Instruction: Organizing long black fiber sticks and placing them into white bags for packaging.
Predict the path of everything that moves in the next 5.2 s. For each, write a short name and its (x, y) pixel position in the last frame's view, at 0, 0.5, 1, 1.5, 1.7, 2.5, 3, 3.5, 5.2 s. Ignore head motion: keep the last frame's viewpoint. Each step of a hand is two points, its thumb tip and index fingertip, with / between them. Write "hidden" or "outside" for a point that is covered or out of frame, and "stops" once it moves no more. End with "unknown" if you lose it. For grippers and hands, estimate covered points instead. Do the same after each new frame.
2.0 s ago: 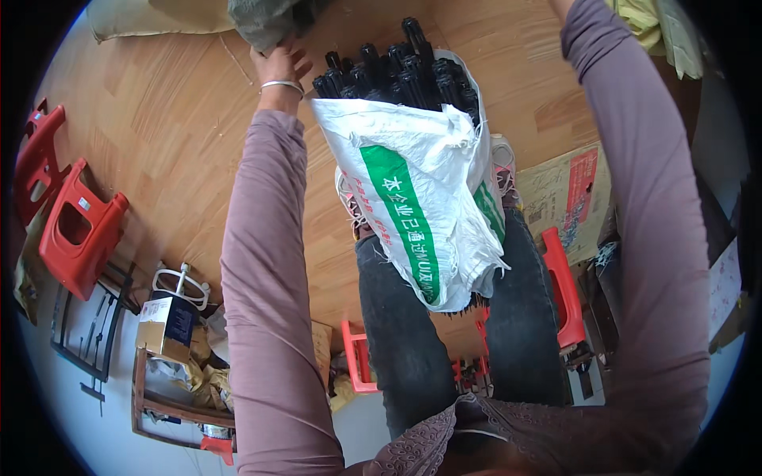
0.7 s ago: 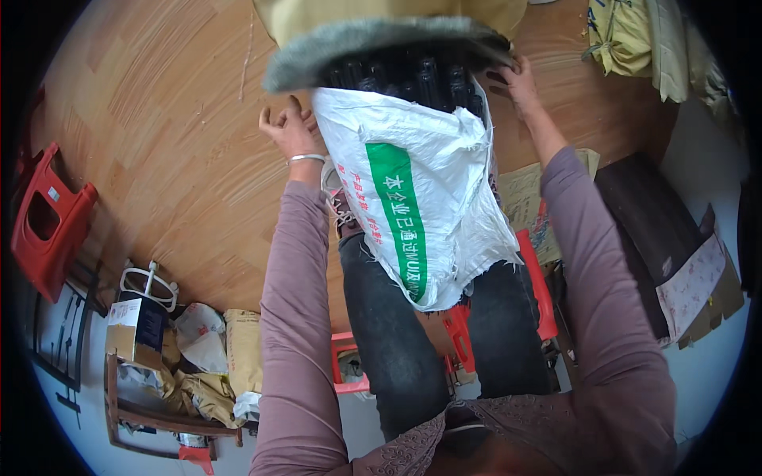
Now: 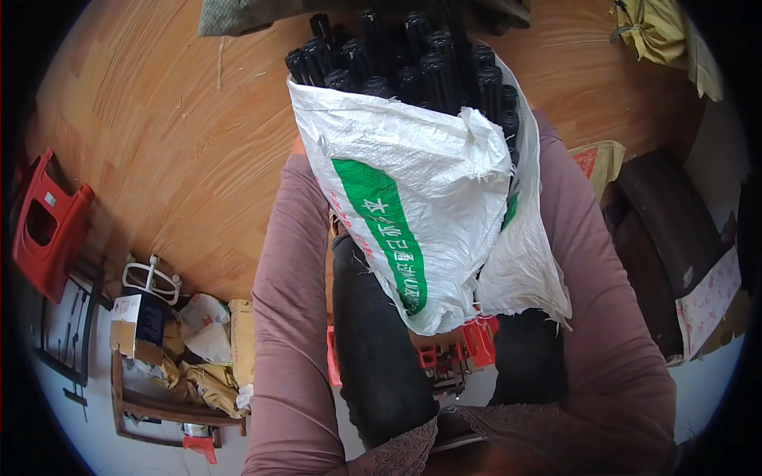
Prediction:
white woven sack with green and red print: (417, 202) (401, 265) (406, 242) (384, 224) (409, 202) (470, 245) stops
yellow-brown sack with grey lining: (345, 7) (345, 7) outside (215, 50) (215, 50) (223, 11) (348, 23) (316, 60) (422, 82)
bundle of long black sticks: (411, 69) (409, 154) (430, 127) (420, 110) (438, 84) (467, 350) stops
left hand: (320, 108)/(334, 100) (305, 117)/(308, 106) (281, 5)/(289, 3) (308, 167)/(290, 151) (305, 113)/(295, 96) (290, 81)/(257, 79) (331, 162)/(303, 159) (428, 254)/(398, 243) (352, 142)/(346, 134)
right hand: (474, 57)/(456, 47) (458, 76)/(439, 62) (477, 70)/(453, 68) (454, 72)/(435, 64) (487, 52)/(462, 52) outside (565, 76)/(561, 62) (529, 172)/(533, 157) (516, 163)/(502, 162)

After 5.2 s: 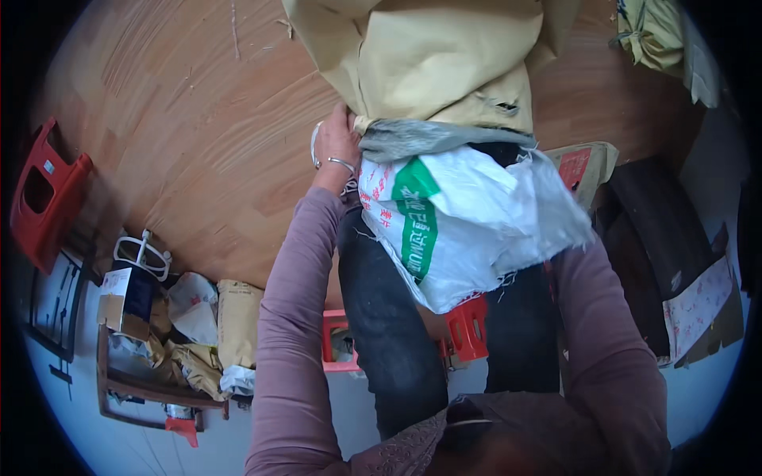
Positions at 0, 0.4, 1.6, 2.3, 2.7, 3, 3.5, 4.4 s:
white woven sack with green and red print: (464, 220) (464, 220) (481, 281) (495, 233) (498, 193) (504, 174) (412, 197) (424, 183)
yellow-brown sack with grey lining: (429, 65) (447, 68) (422, 126) (374, 128) (378, 133) (373, 160) (304, 147) (202, 117)
bundle of long black sticks: (459, 317) (459, 317) (459, 317) (459, 317) (436, 270) (424, 256) (334, 277) (397, 329)
left hand: (357, 119)/(351, 112) (355, 138)/(347, 127) (418, 259)/(410, 254) (394, 232)/(384, 208) (375, 224)/(367, 212) (383, 218)/(367, 209) (317, 203)/(311, 195) (358, 121)/(339, 116)
right hand: (515, 150)/(500, 148) (498, 146)/(499, 141) (489, 197)/(489, 158) (436, 148)/(427, 109) (497, 204)/(519, 176) (511, 174)/(513, 172) (393, 225)/(402, 220) (440, 154)/(457, 131)

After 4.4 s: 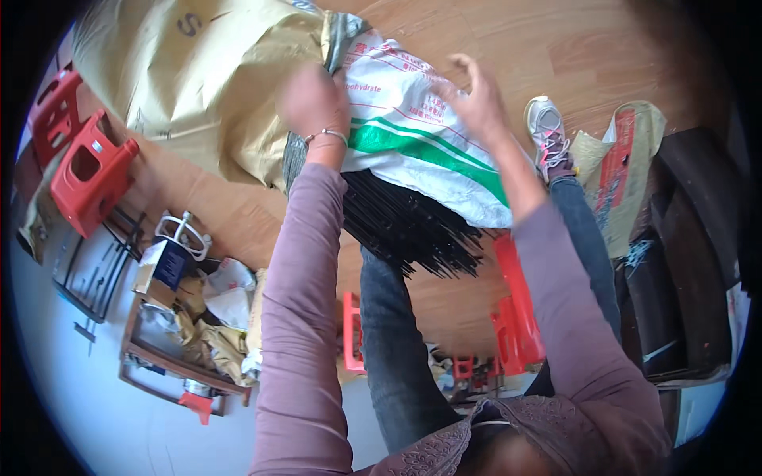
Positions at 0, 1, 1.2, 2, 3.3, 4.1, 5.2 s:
white woven sack with green and red print: (417, 131) (411, 209) (423, 197) (456, 124) (352, 129) (310, 121) (52, 132)
yellow-brown sack with grey lining: (208, 83) (210, 131) (229, 143) (311, 138) (262, 85) (246, 18) hidden
bundle of long black sticks: (405, 226) (405, 226) (405, 226) (405, 197) (479, 95) (466, 105) (118, 52)
left hand: (340, 74)/(321, 71) (387, 146)/(370, 148) (366, 189)/(331, 169) (319, 212)/(332, 193) (270, 111)/(266, 96) (295, 169)/(307, 134) (42, 163)/(59, 125)
right hand: (427, 96)/(445, 75) (369, 114)/(381, 109) (377, 103)/(396, 99) (476, 167)/(467, 166) (591, 63)/(582, 60) (542, 113)/(540, 94) unknown

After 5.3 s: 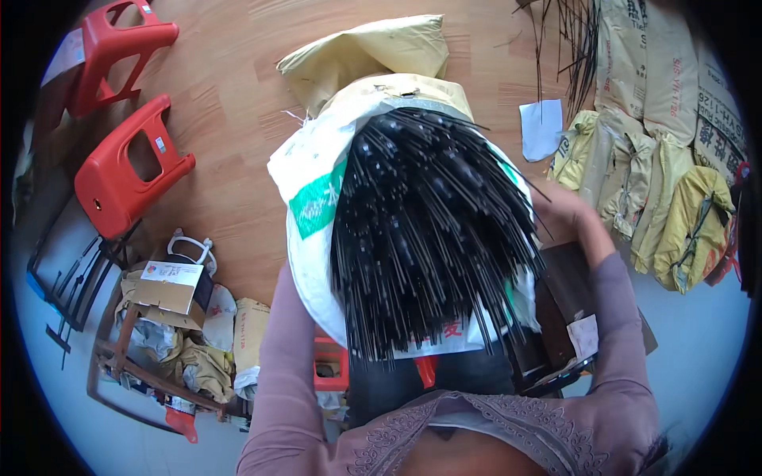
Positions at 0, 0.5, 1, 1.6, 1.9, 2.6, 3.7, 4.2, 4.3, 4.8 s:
white woven sack with green and red print: (312, 196) (305, 201) (318, 196) (419, 331) (435, 332) (456, 248) (604, 257) (572, 328) (558, 348) (527, 260)
yellow-brown sack with grey lining: (369, 65) (381, 66) (371, 62) (452, 165) (425, 169) (389, 176) (452, 191) (450, 141) (459, 143) (434, 175)
bundle of long black sticks: (429, 226) (432, 230) (443, 228) (440, 343) (471, 326) (554, 330) stops
left hand: (329, 196)/(338, 177) (317, 196)/(322, 180) (333, 207)/(334, 187) (333, 414)/(318, 357) (300, 316)/(322, 298) (446, 294)/(443, 285) (404, 197)/(413, 182) (383, 169)/(393, 161) (389, 161)/(395, 149) (361, 250)/(373, 237)
right hand: (540, 198)/(533, 196) (473, 131)/(471, 129) (478, 128)/(477, 133) (546, 265)/(531, 271) (584, 272)/(568, 271) (522, 332)/(532, 310) (622, 466)/(626, 458) (588, 475)/(587, 473) (576, 469)/(574, 471) (524, 376)/(532, 365)

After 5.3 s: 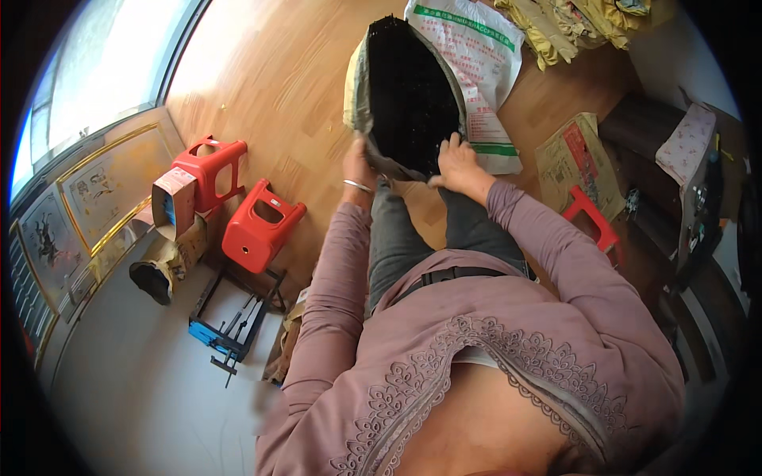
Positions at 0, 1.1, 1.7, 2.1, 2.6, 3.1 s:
yellow-brown sack with grey lining: (399, 105) (380, 123) (415, 128) (413, 127) (397, 105) (384, 93)
bundle of long black sticks: (411, 98) (399, 118) (424, 134) (422, 134) (395, 96) (395, 96)
left hand: (364, 136)/(373, 137) (361, 167)/(370, 171) (376, 178)/(382, 177) (372, 174)/(379, 171) (336, 142)/(348, 138) (352, 139)/(363, 134)
right hand: (440, 181)/(452, 146) (429, 168)/(433, 167) (465, 154)/(466, 155) (469, 157)/(468, 159) (422, 155)/(425, 153) (390, 142)/(388, 128)

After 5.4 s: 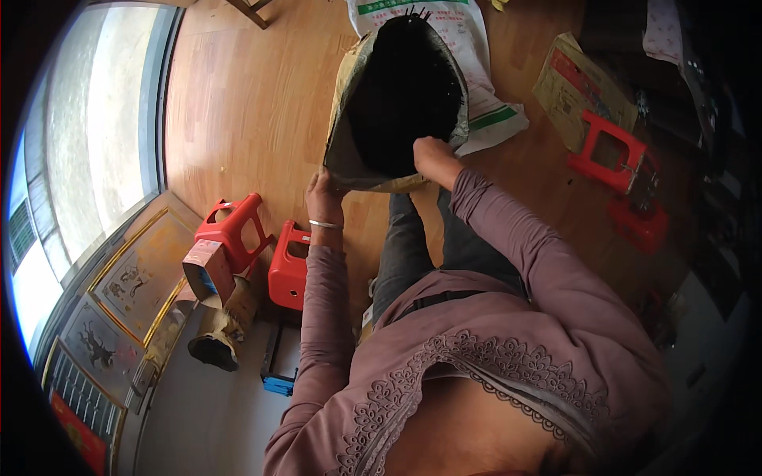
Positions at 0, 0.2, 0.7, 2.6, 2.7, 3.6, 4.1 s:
yellow-brown sack with grey lining: (391, 109) (378, 100) (373, 102) (396, 132) (397, 131) (358, 141) (367, 151)
bundle of long black sticks: (402, 95) (396, 87) (394, 85) (416, 130) (417, 130) (382, 185) (383, 180)
left hand: (321, 167)/(332, 166) (317, 160)/(325, 156) (339, 158)/(348, 157) (328, 194)/(337, 198) (330, 194)/(338, 198) (326, 178)/(321, 181) (336, 157)/(329, 161)
right hand: (423, 157)/(425, 155) (450, 130)/(453, 130) (428, 144)/(430, 142) (456, 90)/(462, 81) (453, 85)/(460, 75) (396, 154)/(400, 142) (427, 137)/(427, 140)

